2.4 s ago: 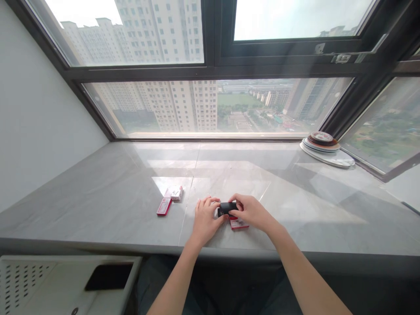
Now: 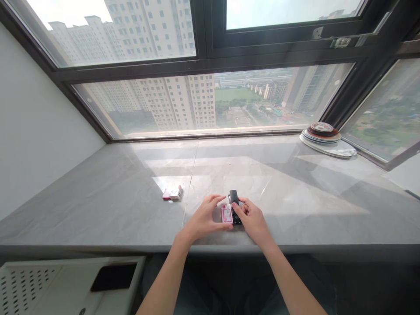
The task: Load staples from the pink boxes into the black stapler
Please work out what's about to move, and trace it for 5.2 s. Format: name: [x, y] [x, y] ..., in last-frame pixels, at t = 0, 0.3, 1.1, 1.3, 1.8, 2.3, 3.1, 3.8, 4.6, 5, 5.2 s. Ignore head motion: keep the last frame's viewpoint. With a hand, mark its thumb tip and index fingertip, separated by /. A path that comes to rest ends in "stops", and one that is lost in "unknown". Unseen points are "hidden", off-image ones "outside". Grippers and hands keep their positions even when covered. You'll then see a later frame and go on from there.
black stapler: [235, 207] [235, 206] [235, 207] [236, 207] [235, 206] [233, 208] [307, 191] [301, 192] stops
pink staple box: [167, 193] [167, 193] [227, 212] [228, 213] [227, 214] [225, 214] [304, 197] [293, 199] stops
small white printed box: [176, 192] [176, 192] [176, 192] [176, 192] [206, 194] [223, 197] [291, 183] [285, 184] stops
left hand: [227, 220]/[225, 198] [167, 186]/[173, 179] [233, 226]/[230, 205] [224, 217]/[220, 196] [206, 189]/[206, 191] [220, 194]/[221, 192] [292, 180]/[285, 184] [221, 217]/[224, 204] [223, 215]/[222, 199] [223, 216]/[222, 200] unknown
right hand: [236, 204]/[236, 203] [235, 204]/[236, 203] [236, 204]/[236, 203] [240, 205]/[240, 200] [230, 226]/[231, 204] [230, 226]/[230, 207] [302, 207]/[303, 201] [239, 216]/[236, 199] [235, 216]/[236, 199] unknown

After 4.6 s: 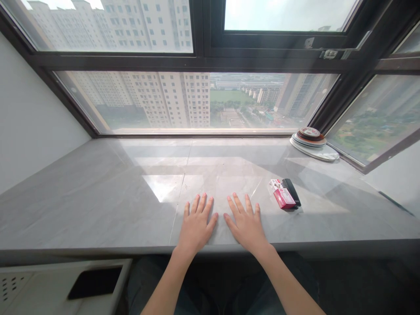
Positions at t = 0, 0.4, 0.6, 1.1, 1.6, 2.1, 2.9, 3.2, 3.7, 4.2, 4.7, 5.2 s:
black stapler: [291, 192] [291, 192] [291, 192] [291, 192] [291, 192] [262, 196] [238, 203] [238, 203] [236, 203] [238, 205] [212, 201] [229, 201]
pink staple box: hidden hidden hidden hidden hidden hidden [203, 206] [203, 206] [203, 206] [203, 208] [216, 219] [216, 219]
pink staple box: hidden hidden hidden hidden hidden hidden [186, 194] [173, 190] [168, 192] stops
pink staple box: [284, 198] [284, 198] [284, 198] [284, 198] [284, 198] [255, 201] [184, 191] [167, 188] [158, 208] [152, 212] stops
small white printed box: [276, 185] [276, 185] [276, 185] [276, 185] [276, 185] [250, 187] [205, 182] stops

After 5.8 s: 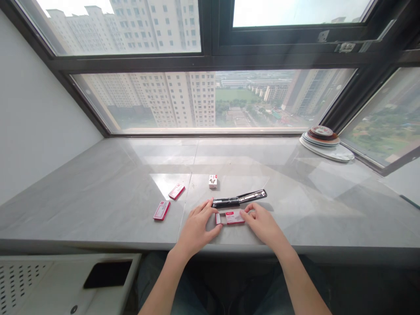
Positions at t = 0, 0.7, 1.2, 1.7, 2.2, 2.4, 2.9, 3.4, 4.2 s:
black stapler: [238, 200] [237, 199] [238, 198] [236, 200] [238, 199] [237, 198] [221, 198] [222, 197] [235, 203]
pink staple box: [231, 217] [221, 218] [220, 218] [228, 216] [229, 218] [229, 218] [230, 219] [174, 209] hidden
pink staple box: [177, 190] [177, 190] [177, 190] [177, 190] [177, 190] [177, 190] [177, 190] [177, 190] [199, 182]
left hand: [218, 225]/[219, 216] [218, 225]/[221, 212] [218, 225]/[219, 211] [215, 220]/[213, 215] [226, 213]/[225, 205] [227, 213]/[226, 205] [235, 226]/[234, 214] [177, 209]/[172, 212] [212, 193]/[210, 179]
right hand: [242, 211]/[245, 215] [223, 201]/[223, 206] [215, 203]/[216, 204] [242, 210]/[246, 218] [257, 203]/[258, 200] [248, 192]/[248, 189] [222, 200]/[225, 198] [223, 199]/[226, 196] [233, 198]/[235, 206]

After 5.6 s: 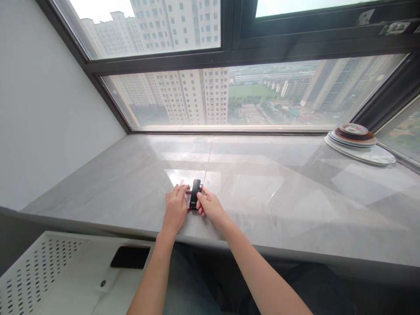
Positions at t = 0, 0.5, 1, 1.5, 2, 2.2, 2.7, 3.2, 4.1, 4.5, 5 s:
black stapler: [195, 194] [197, 194] [197, 194] [197, 194] [197, 194] [197, 194] [197, 194] [197, 194] [197, 194] [195, 193] [238, 195]
left hand: [185, 196]/[191, 186] [239, 214]/[242, 201] stops
right hand: [198, 192]/[199, 187] [256, 211]/[252, 197] unknown

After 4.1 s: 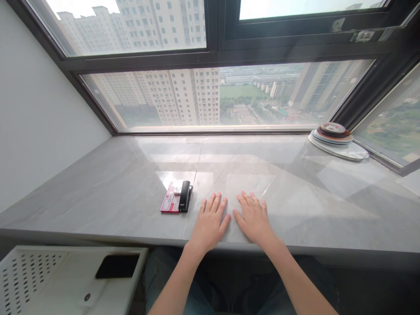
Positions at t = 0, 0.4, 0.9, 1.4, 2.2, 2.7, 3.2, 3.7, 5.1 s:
black stapler: [186, 196] [183, 196] [225, 195] [239, 193] [240, 194] [240, 194] [240, 194] [240, 194] [250, 201]
pink staple box: [175, 204] [175, 204] [175, 204] [175, 204] [226, 217] [243, 213] [235, 213] [242, 215] [243, 218]
left hand: [229, 216]/[230, 199] [223, 219]/[226, 204] [227, 216]/[227, 203] [229, 214]/[225, 198] [223, 222]/[226, 213] [231, 219]/[234, 204] [230, 219]/[233, 203] [226, 209]/[229, 205] [231, 211]/[229, 204]
right hand: [236, 209]/[238, 195] [176, 193]/[185, 184] [225, 197]/[218, 188] [265, 180]/[258, 175] [239, 216]/[238, 223] [257, 208]/[259, 211] [239, 210]/[237, 213] [251, 221]/[249, 213] [232, 203]/[230, 205]

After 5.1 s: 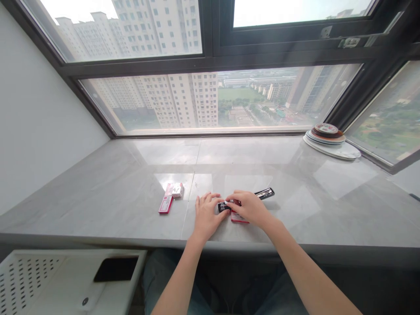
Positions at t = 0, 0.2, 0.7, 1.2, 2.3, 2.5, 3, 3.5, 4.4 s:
black stapler: [245, 200] [246, 201] [245, 201] [245, 200] [250, 196] [239, 200] [237, 200] [237, 201] [237, 204]
pink staple box: [240, 218] [240, 218] [240, 218] [240, 218] [224, 209] [229, 208] [229, 207] [229, 207] hidden
pink staple box: [165, 204] [165, 204] [165, 204] [165, 204] [165, 204] [165, 204] [167, 203] [214, 206] [229, 210]
left hand: [228, 211]/[226, 204] [227, 211]/[226, 203] [227, 211]/[225, 204] [227, 210]/[226, 203] [223, 218]/[230, 201] [225, 217]/[231, 196] [172, 203]/[163, 197] [217, 215]/[217, 199] [185, 184]/[190, 174]
right hand: [229, 203]/[227, 205] [228, 203]/[226, 204] [234, 203]/[235, 206] [260, 198]/[259, 196] [250, 195]/[247, 191] [239, 201]/[236, 195] [237, 201]/[238, 194] [238, 201]/[238, 194] [238, 205]/[239, 198]

